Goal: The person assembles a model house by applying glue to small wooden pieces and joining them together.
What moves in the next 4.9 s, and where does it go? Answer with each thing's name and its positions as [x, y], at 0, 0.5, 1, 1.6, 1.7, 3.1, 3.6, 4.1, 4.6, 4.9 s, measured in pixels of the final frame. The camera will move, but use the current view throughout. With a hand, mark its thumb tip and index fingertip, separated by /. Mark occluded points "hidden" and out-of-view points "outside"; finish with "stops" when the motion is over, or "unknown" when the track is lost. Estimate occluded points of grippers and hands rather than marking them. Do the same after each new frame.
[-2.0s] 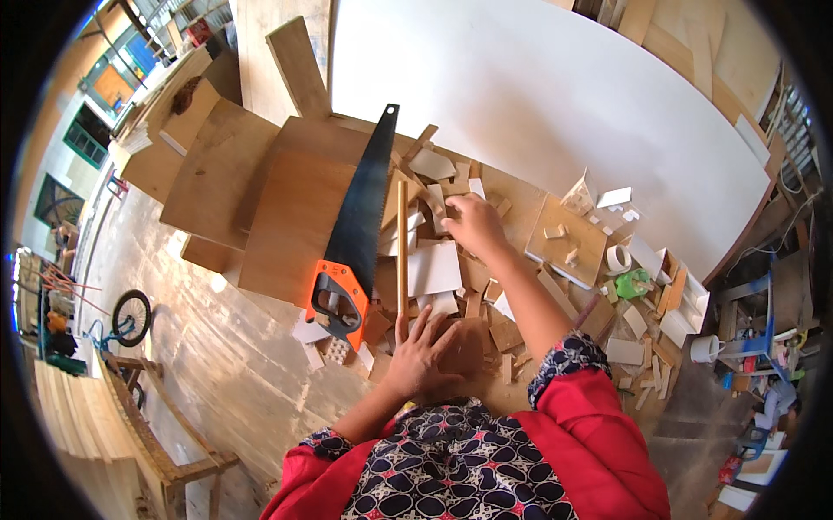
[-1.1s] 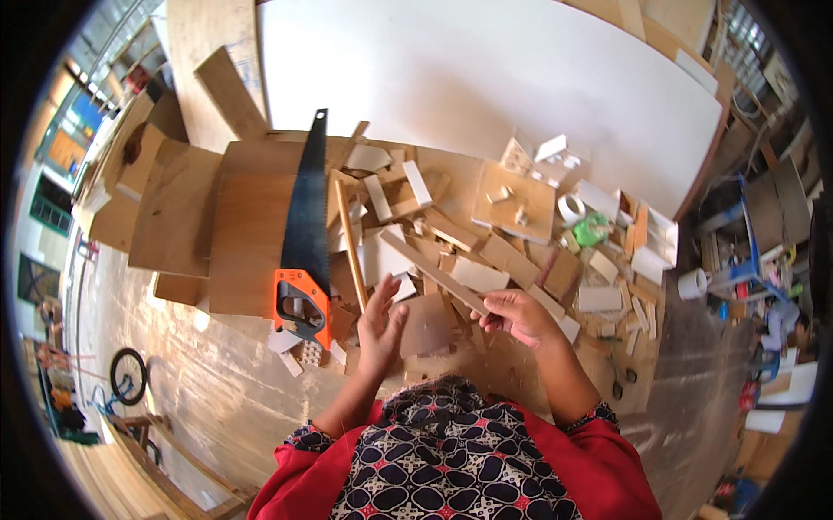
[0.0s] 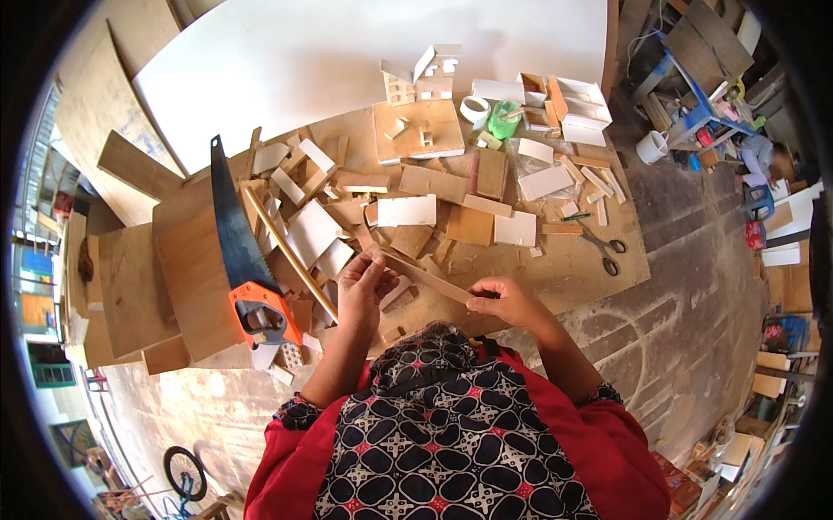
long thin wooden strip: [423, 276] [363, 280] [328, 321] [351, 322] [352, 322] [341, 316] [345, 317] [355, 319] [365, 315] [363, 313]
angled white panel with wooden legs: [407, 239] [407, 239] [407, 239] hidden hidden [345, 213] [336, 236] [355, 245] [358, 266] [361, 276]
left hand: [377, 259]/[380, 254] [327, 260]/[336, 250] [302, 286]/[319, 277] [328, 296]/[346, 282] [330, 295]/[348, 282] [317, 289]/[334, 275] [322, 291]/[337, 277] [333, 287]/[348, 274] [349, 282]/[361, 275] [362, 279]/[364, 277]
right hand: [467, 305]/[468, 300] [425, 294]/[427, 282] [432, 230]/[421, 205] [346, 245]/[336, 229] [345, 238]/[337, 222] [368, 173]/[366, 182] [378, 193]/[366, 205] [352, 252]/[355, 235] [367, 284]/[380, 267] [385, 297]/[379, 275]

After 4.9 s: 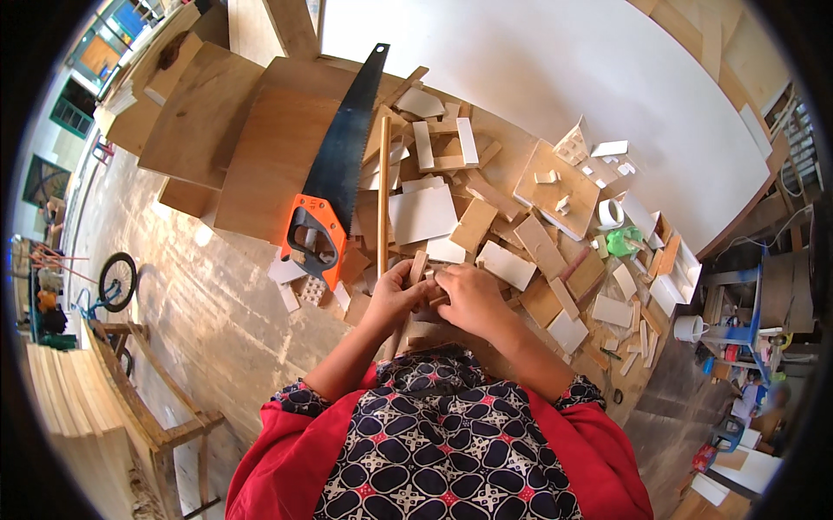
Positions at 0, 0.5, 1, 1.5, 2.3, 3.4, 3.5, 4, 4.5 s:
long thin wooden strip: [406, 305] [412, 290] [412, 295] [416, 306] [438, 312] [446, 319] [447, 319] [437, 311] [444, 307]
angled white panel with wooden legs: [432, 277] [456, 249] [490, 230] [506, 227] stops
short wooden block: [489, 316] [489, 316] [489, 316] [488, 314] [480, 284] [483, 295] [483, 296] [477, 314] [479, 316]
left hand: [427, 277]/[428, 274] [419, 245]/[417, 243] [410, 253]/[431, 252] [419, 268]/[439, 270] [457, 294]/[470, 302] [471, 309]/[480, 290] [472, 309]/[480, 289] [461, 294]/[469, 283] [465, 303]/[470, 291]
right hand: [433, 305]/[442, 284] [473, 271]/[482, 239] [490, 258]/[501, 232] [492, 330]/[492, 301] [481, 285]/[486, 268] [483, 304]/[490, 276] [484, 305]/[489, 277] [489, 319]/[489, 303] [486, 315]/[485, 305]

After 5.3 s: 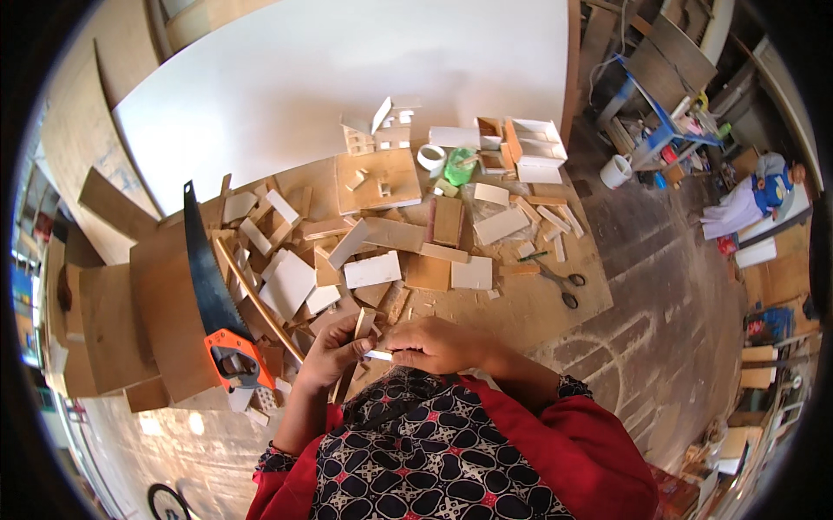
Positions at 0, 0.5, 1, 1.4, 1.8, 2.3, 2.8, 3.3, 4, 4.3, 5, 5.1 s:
long thin wooden strip: [351, 354] [357, 356] [353, 360] [362, 372] [365, 367] [370, 375] [365, 380] [357, 382] [332, 360] [327, 358] [319, 361] [316, 360]
short wooden block: [379, 355] [386, 342] [382, 334] [396, 356] [399, 346] [404, 354] [404, 361] [393, 373] [326, 320] [327, 322] [320, 329] [317, 335]
left hand: [372, 343]/[381, 324] [367, 329]/[375, 305] [375, 339]/[382, 313] [393, 358]/[401, 346] [397, 356]/[404, 353] [404, 355]/[408, 363] [397, 363]/[406, 366] [379, 379]/[392, 376] [318, 318]/[329, 307] [320, 324]/[324, 315] [273, 333]/[312, 307] [265, 338]/[307, 302]
right hand: [396, 360]/[397, 352] [404, 362]/[413, 359] [388, 364]/[402, 359] [395, 340]/[412, 335] [411, 350]/[420, 343] [417, 363]/[424, 356] [417, 356]/[415, 366] [413, 368]/[417, 377] [369, 348]/[363, 348] [343, 337]/[349, 330] [334, 341]/[342, 346] [331, 345]/[339, 351]

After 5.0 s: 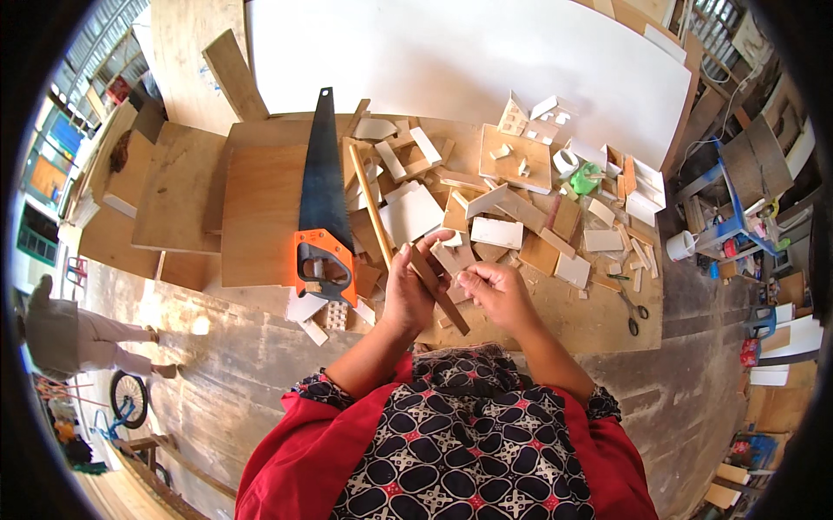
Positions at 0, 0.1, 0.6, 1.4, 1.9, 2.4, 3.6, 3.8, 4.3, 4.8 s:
long thin wooden strip: [437, 289] [439, 285] [444, 291] [449, 299] [452, 295] [454, 294] [459, 296] [460, 297] [458, 299] [453, 299]
left hand: [409, 243]/[448, 237] [402, 244]/[448, 229] [439, 267]/[452, 264] [421, 243]/[461, 240] [427, 239]/[461, 238] [431, 240]/[461, 239] [437, 241]/[468, 248] [441, 242]/[469, 249] [446, 254]/[459, 259] [440, 255]/[451, 260]
right hand: [459, 276]/[459, 284] [454, 279]/[453, 289] [452, 286]/[453, 293] [446, 288]/[448, 239] [454, 281]/[452, 232] [457, 284]/[448, 232] [463, 277]/[450, 232] [463, 278]/[452, 233] [460, 283]/[450, 233] [454, 284]/[445, 232]

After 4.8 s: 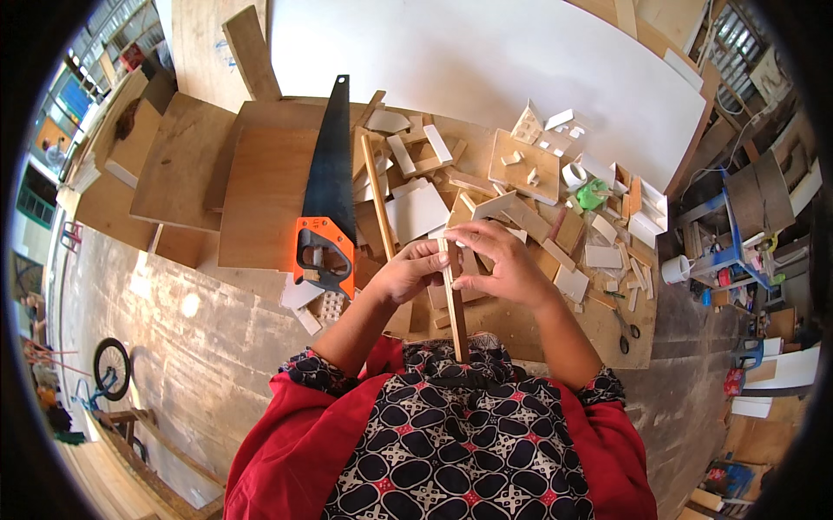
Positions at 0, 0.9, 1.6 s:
long thin wooden strip: [454, 300] [449, 302] [432, 288]
left hand: [446, 255]/[455, 262] [434, 258]/[454, 259] [427, 293]/[430, 285]
right hand: [457, 286]/[453, 233] [452, 271]/[435, 275] [436, 296]/[446, 287]

